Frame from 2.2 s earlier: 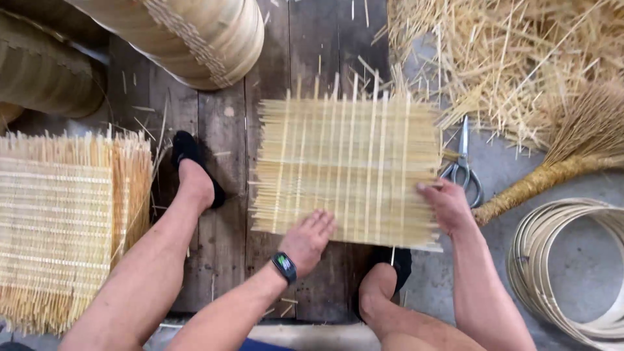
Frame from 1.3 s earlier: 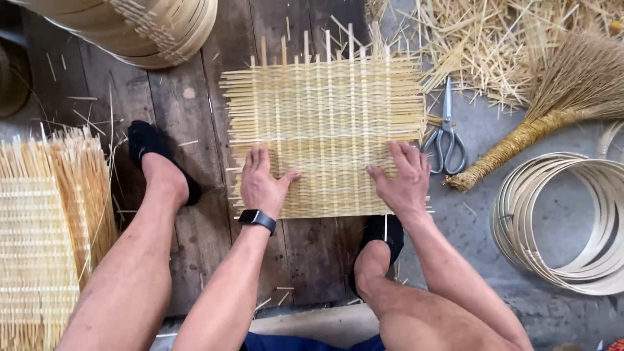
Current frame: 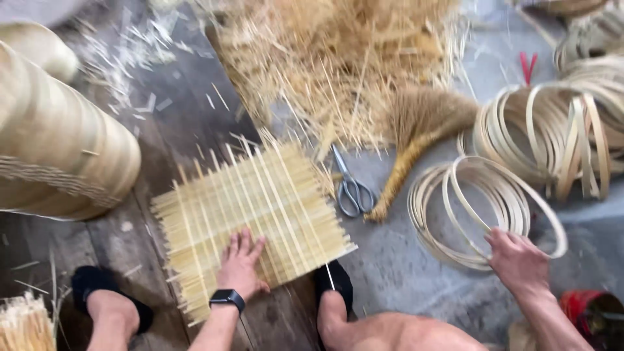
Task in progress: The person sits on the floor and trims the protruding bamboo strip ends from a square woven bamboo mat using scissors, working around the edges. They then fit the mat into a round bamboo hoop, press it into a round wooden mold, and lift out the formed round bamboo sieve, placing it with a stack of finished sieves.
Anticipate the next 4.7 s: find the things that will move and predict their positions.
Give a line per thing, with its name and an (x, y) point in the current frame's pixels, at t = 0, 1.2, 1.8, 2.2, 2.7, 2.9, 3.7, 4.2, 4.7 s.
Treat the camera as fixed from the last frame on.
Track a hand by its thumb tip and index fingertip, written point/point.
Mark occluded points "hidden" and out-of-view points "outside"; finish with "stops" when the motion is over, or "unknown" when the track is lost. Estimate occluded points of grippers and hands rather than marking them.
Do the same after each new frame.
round bamboo hoop: (505, 208) (283, 227) (271, 221) (266, 224) (275, 207) (269, 208) (253, 216) stops
left hand: (269, 289)/(261, 233) (191, 221)/(205, 230) (171, 213)/(185, 221) (175, 196)/(173, 223) (180, 226)/(196, 243) (175, 230)/(187, 249) (202, 252)/(195, 247) stops
right hand: (489, 237)/(492, 232) (326, 166)/(314, 155) (330, 166)/(317, 166) (330, 170)/(317, 173) (337, 158)/(333, 176) (332, 161)/(330, 178) (303, 199)/(301, 187) (300, 200)/(301, 194) (301, 202)/(303, 197)

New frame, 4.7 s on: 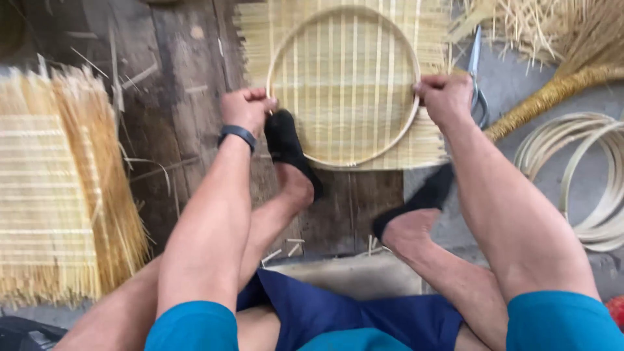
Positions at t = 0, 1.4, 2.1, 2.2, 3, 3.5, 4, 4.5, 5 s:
woven bamboo mat: (345, 84) (353, 87) (351, 90) (347, 96) (340, 88) (353, 60) (346, 115) (352, 97) (338, 118)
round bamboo hoop: (343, 87) (353, 94) (350, 96) (346, 101) (337, 89) (346, 73) (344, 118) (350, 102) (336, 121)
round wooden mold with two handles: hidden hidden hidden hidden hidden hidden (343, 117) (350, 100) (336, 119)
left hand: (275, 105)/(271, 97) (349, 2)/(340, 22) (305, 21)/(297, 46) (295, 33)/(286, 60) (259, 79)/(257, 85) (231, 66)/(249, 63) (271, 80)/(260, 72) (333, 128)/(321, 80) (337, 125)/(344, 88)
right hand: (416, 94)/(420, 88) (374, 7)/(375, 21) (405, 32)/(402, 57) (404, 31)/(400, 58) (427, 108)/(426, 104) (467, 78)/(450, 75) (447, 98)/(444, 85) (358, 113)/(361, 64) (448, 116)/(469, 103)

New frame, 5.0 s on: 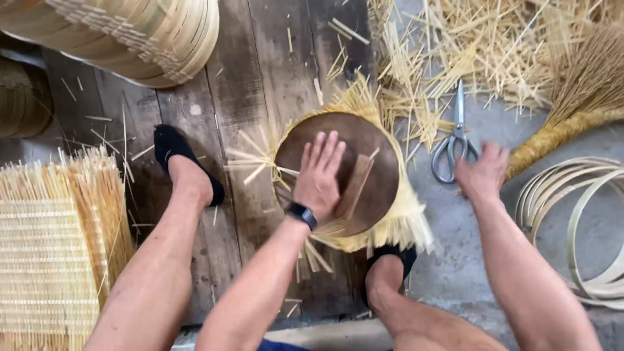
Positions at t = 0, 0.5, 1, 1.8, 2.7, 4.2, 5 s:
woven bamboo mat: (337, 175) (337, 172) (328, 159) (331, 163) (335, 172) stops
round bamboo hoop: (337, 175) (337, 172) (328, 159) (331, 163) (335, 172) stops
round wooden mold with two handles: (337, 174) (337, 170) (327, 156) (331, 161) (335, 170) stops
metal scissors: (457, 139) (455, 145) (420, 144) (422, 150) (416, 138) (400, 136) (387, 126)
left hand: (340, 179)/(343, 144) (348, 137)/(322, 92) (363, 165)/(336, 124) (344, 191)/(359, 159) (360, 157)/(308, 158) (367, 189)/(327, 141) (353, 204)/(345, 146)
right hand: (455, 158)/(476, 145) (445, 173)/(455, 166) (414, 171)/(439, 152) (427, 160)/(443, 152) (419, 158)/(436, 143) (425, 151)/(434, 141) (416, 136)/(419, 123)

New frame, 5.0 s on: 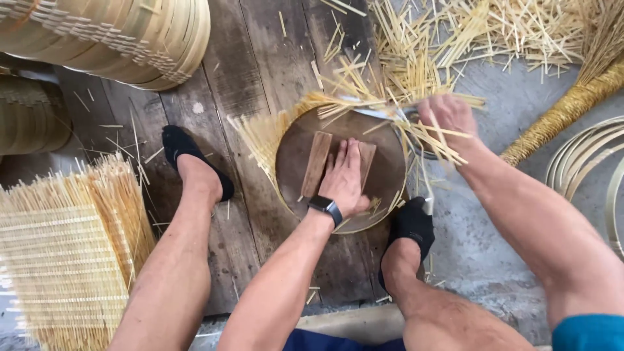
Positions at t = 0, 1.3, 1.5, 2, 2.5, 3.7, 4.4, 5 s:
woven bamboo mat: (339, 169) (337, 163) (334, 161) (336, 159) (339, 162) (346, 167) (344, 171) (356, 163)
round bamboo hoop: (339, 169) (337, 163) (334, 161) (336, 159) (339, 162) (346, 167) (344, 171) (356, 163)
round wooden mold with two handles: (340, 169) (337, 163) (334, 161) (336, 159) (339, 162) (346, 167) (344, 172) (356, 163)
metal scissors: (395, 115) (393, 113) (416, 121) (423, 126) (415, 121) (489, 118) stops
left hand: (366, 199)/(352, 141) (340, 205)/(366, 176) (351, 210)/(358, 182) (376, 162)/(314, 141) (377, 188)/(332, 139) (370, 98)/(359, 96) (289, 144)/(283, 140) (302, 202)/(306, 200)
right hand: (430, 122)/(432, 108) (413, 128)/(427, 105) (438, 135)/(445, 121) (443, 135)/(453, 126) (436, 130)/(453, 119) (407, 161)/(409, 163) (459, 142)/(460, 137) (415, 181)/(412, 174)

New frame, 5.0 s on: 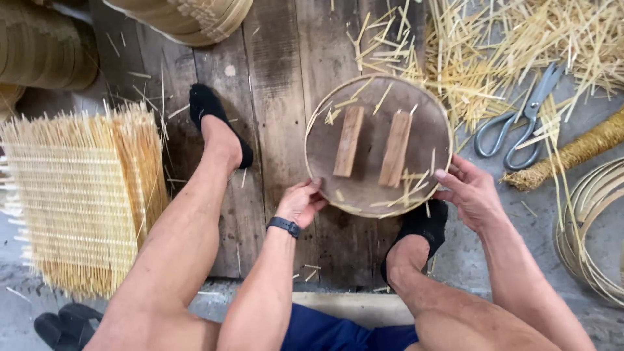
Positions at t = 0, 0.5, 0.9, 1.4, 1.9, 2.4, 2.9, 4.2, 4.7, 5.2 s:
woven bamboo mat: (378, 146) (381, 133) (421, 85) (410, 117) (407, 142) (308, 61) (356, 131) hidden hidden hidden
round bamboo hoop: (378, 146) (381, 133) (420, 88) (411, 127) (405, 147) (308, 61) (356, 131) hidden hidden hidden
round wooden mold with two handles: (378, 146) (383, 134) (427, 111) (411, 129) (400, 141) (392, 150) hidden (365, 136) stops
woven bamboo mat: (70, 200) (70, 200) (70, 200) (70, 200) (70, 200) (70, 200) (70, 200) (70, 200) (70, 200) (61, 222)
left hand: (319, 179)/(322, 178) (343, 185)/(338, 173) (361, 164)/(351, 89) (417, 212)/(454, 164) (425, 213)/(417, 148) (242, 18)/(247, 49) (313, 69)/(311, 80) outside outside (136, 230)/(89, 224)
right hand: (437, 171)/(434, 164) (438, 164)/(443, 152) (420, 117)/(414, 106) (443, 154)/(413, 126) (432, 166)/(411, 148) (413, 176)/(404, 166) (405, 212)/(394, 198) (408, 209)/(402, 202) (408, 208)/(401, 201) (407, 202)/(401, 197)

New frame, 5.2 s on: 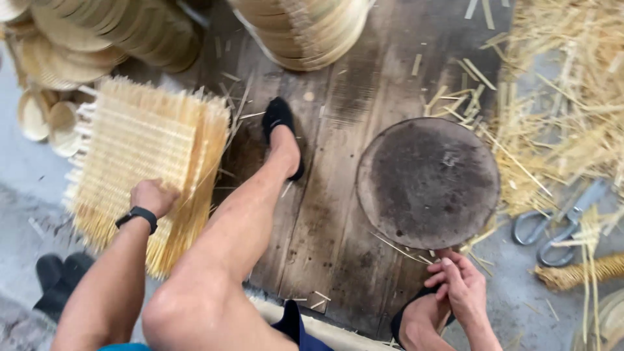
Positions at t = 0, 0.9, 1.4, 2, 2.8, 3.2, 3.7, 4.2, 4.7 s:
woven bamboo mat: (135, 166) (386, 151) (446, 187) (443, 186) (454, 183) stops
round bamboo hoop: hidden hidden hidden hidden outside outside (540, 184) (498, 177) (461, 186)
left hand: (187, 196)/(151, 177) (304, 224)/(322, 192) (390, 209)/(375, 175) (388, 201)/(366, 168) (411, 260)/(441, 217) (551, 262)/(516, 265) (413, 142)/(426, 156) (387, 141)/(393, 158) (384, 163)/(381, 157)
right hand: (444, 260)/(437, 253) (516, 254)/(491, 239) (508, 235)/(507, 227) (471, 234)/(503, 216) outside outside outside outside (549, 211)/(567, 177)

